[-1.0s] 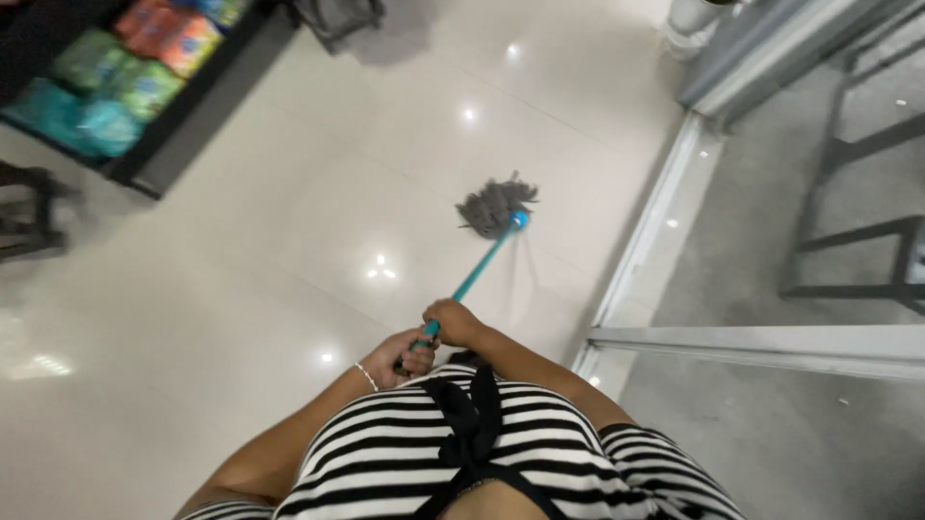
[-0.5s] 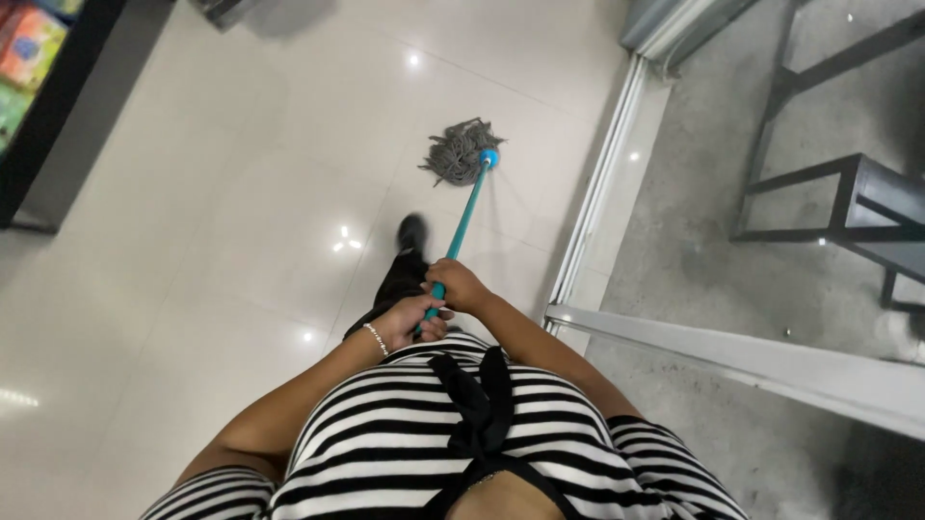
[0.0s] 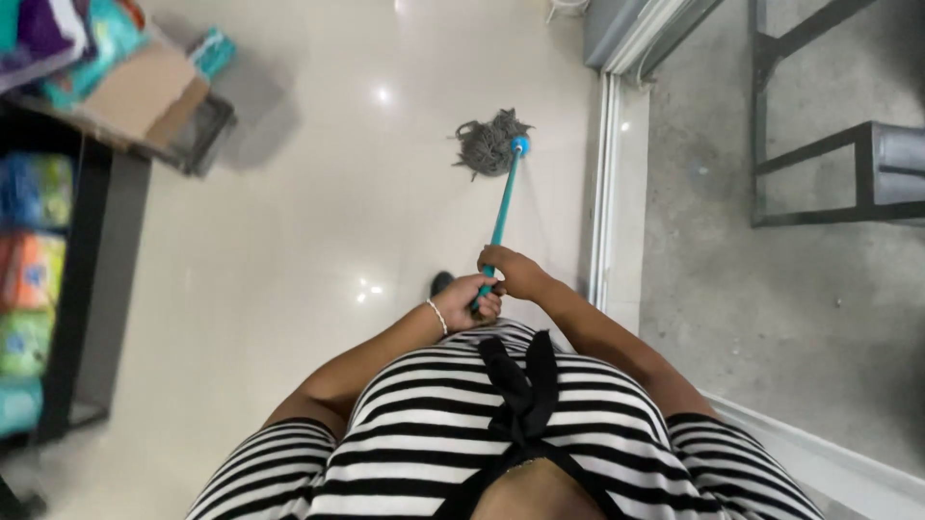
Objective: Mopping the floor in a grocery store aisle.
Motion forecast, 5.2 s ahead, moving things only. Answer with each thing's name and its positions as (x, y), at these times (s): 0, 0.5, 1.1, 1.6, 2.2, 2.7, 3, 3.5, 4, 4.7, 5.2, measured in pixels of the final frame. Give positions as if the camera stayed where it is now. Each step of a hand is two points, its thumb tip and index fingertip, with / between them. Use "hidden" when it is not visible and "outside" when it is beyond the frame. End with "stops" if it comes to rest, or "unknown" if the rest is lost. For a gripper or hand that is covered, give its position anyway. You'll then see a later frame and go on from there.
mop with teal handle and grey strings: (506, 198) (512, 109) outside (485, 66) (511, 0) (491, 23) (452, 70) (468, 26) outside outside outside
left hand: (495, 278)/(497, 288) (489, 199)/(490, 204) (526, 61)/(524, 68) (454, 159)/(460, 166) (508, 99)/(504, 105) (479, 108)/(475, 118) (435, 166)/(430, 175) (478, 120)/(466, 127) (516, 57)/(510, 62) outside outside
right hand: (494, 284)/(481, 264) (492, 197)/(483, 183) (526, 74)/(516, 58) (456, 184)/(445, 160) (506, 105)/(491, 83) (465, 110)/(467, 101) (434, 180)/(426, 171) (459, 120)/(458, 111) (502, 50)/(496, 39) outside outside

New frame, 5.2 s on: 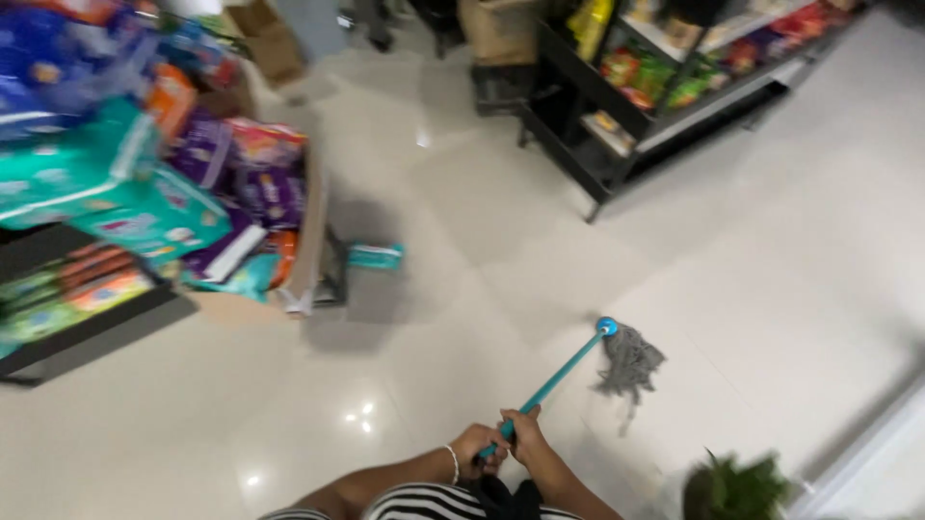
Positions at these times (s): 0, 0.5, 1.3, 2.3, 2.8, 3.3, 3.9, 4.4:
mop with teal handle and grey strings: (561, 373) (474, 332) (517, 357) (598, 340) (575, 395) (612, 389) (730, 276) (701, 284)
left hand: (507, 441)/(499, 444) (478, 427)/(475, 436) (536, 432)/(529, 443) (553, 435)/(542, 437) (532, 434)/(519, 435) (566, 448)/(553, 445) (692, 288)/(689, 290) (617, 328)/(611, 334)
right hand: (503, 409)/(539, 405) (453, 398)/(470, 371) (505, 395)/(490, 379) (548, 359)/(543, 356) (518, 441)/(507, 433) (547, 437)/(544, 415) (690, 403)/(683, 390) (671, 346)/(664, 343)

